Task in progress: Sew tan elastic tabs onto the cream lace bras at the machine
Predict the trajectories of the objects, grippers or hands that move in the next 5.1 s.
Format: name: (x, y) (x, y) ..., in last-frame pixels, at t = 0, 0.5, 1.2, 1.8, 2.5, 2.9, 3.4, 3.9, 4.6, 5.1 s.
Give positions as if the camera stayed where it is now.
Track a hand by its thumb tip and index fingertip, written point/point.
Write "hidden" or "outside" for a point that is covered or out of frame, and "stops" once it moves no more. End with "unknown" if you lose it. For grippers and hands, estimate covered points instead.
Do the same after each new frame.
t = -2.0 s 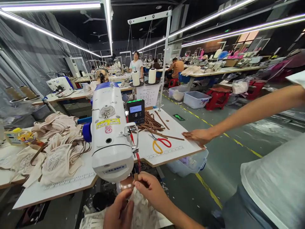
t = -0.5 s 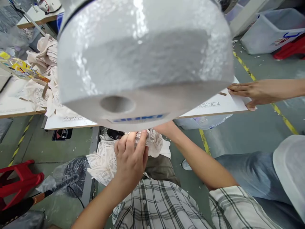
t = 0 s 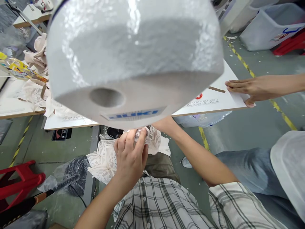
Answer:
cream lace bra: (152, 141) (154, 140) (153, 140) (143, 142) (142, 146) (149, 157) (153, 189) stops
left hand: (145, 144)/(144, 130) (144, 144)/(145, 130) (141, 145)/(142, 133) (127, 136)/(126, 129) (129, 135)/(128, 143) (142, 178)/(135, 189) unknown
right hand: (141, 112)/(142, 116) (141, 111)/(142, 116) (142, 111)/(142, 114) (139, 113)/(139, 114) (139, 114)/(139, 115) (147, 178)/(152, 180) unknown

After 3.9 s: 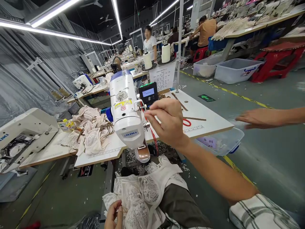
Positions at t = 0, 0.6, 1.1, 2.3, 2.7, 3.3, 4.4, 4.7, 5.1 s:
thread snips on red cord: hidden hidden hidden hidden (220, 167) (157, 161) (158, 152) (157, 148) (152, 148)
left hand: (119, 201)/(120, 201) (146, 127)/(148, 125) (158, 140)/(149, 154) unknown
right hand: (148, 117)/(145, 119) (154, 126)/(150, 130) (160, 125)/(154, 112) unknown

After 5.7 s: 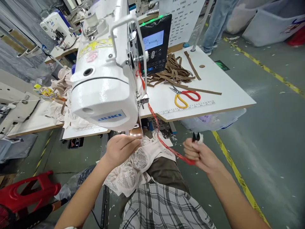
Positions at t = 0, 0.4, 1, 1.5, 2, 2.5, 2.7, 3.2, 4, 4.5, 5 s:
thread snips on red cord: (196, 139) (148, 144) (149, 130) (150, 123) (150, 123) (150, 123) (150, 123) (150, 123) (150, 123) hidden hidden
left hand: (139, 142)/(141, 141) (140, 142)/(141, 145) (130, 129)/(131, 134) (132, 127)/(132, 136) (132, 128)/(132, 133) (132, 128)/(132, 132) (132, 128)/(132, 133) (131, 128)/(131, 131) (132, 127)/(131, 129) (132, 128)/(131, 130) (126, 154)/(127, 149)
right hand: (187, 143)/(190, 150) (148, 142)/(146, 154) unknown

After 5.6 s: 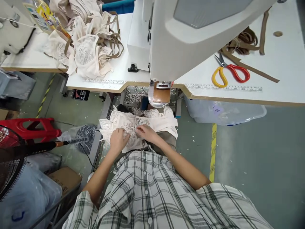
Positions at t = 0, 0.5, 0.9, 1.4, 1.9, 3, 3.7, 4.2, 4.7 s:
cream lace bra: (134, 130) (133, 133) (154, 140) (159, 136) (162, 128) (170, 107) (170, 108) (170, 109) (173, 108)
tan elastic tab: hidden hidden hidden (169, 110) (180, 105) hidden hidden hidden hidden
left hand: (128, 134)/(124, 131) (129, 139)/(126, 143) (149, 132)/(152, 132) (167, 126)/(170, 127) (169, 120)/(160, 128) (163, 107)/(167, 91) (162, 106)/(166, 91) (162, 107)/(166, 91) (164, 108)/(169, 92)
right hand: (137, 131)/(137, 130) (134, 135)/(134, 135) (169, 141)/(163, 139) (172, 114)/(160, 114) (176, 111)/(175, 109) (172, 70)/(173, 74) unknown

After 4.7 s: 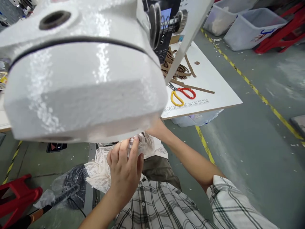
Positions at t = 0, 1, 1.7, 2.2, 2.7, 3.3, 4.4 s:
cream lace bra: (149, 146) (144, 148) (139, 151) (132, 170) (134, 180) (138, 194) (138, 183)
tan elastic tab: hidden hidden (138, 136) (148, 175) (147, 182) (134, 173) (130, 165)
left hand: (139, 153)/(137, 140) (136, 154)/(134, 140) (134, 159)/(134, 148) (134, 164)/(127, 171) (129, 173)/(124, 184) (140, 185)/(141, 191) (128, 167)/(129, 178)
right hand: (135, 118)/(134, 120) (132, 119)/(131, 119) (138, 127)/(139, 130) (147, 190)/(143, 193) (142, 203)/(149, 206) (143, 171)/(138, 163) (133, 172)/(136, 172)

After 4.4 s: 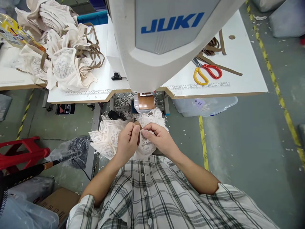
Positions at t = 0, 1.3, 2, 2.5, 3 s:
cream lace bra: (145, 140) (167, 131) (164, 133) (158, 133) (151, 134)
tan elastic tab: hidden hidden hidden (212, 53) (175, 98)
left hand: (138, 125)/(137, 136) (166, 120)/(162, 125) (156, 121)/(152, 130) unknown
right hand: (142, 131)/(143, 133) (169, 129)/(164, 135) (201, 35)/(200, 36) (204, 48)/(191, 71) (181, 102)/(170, 109)

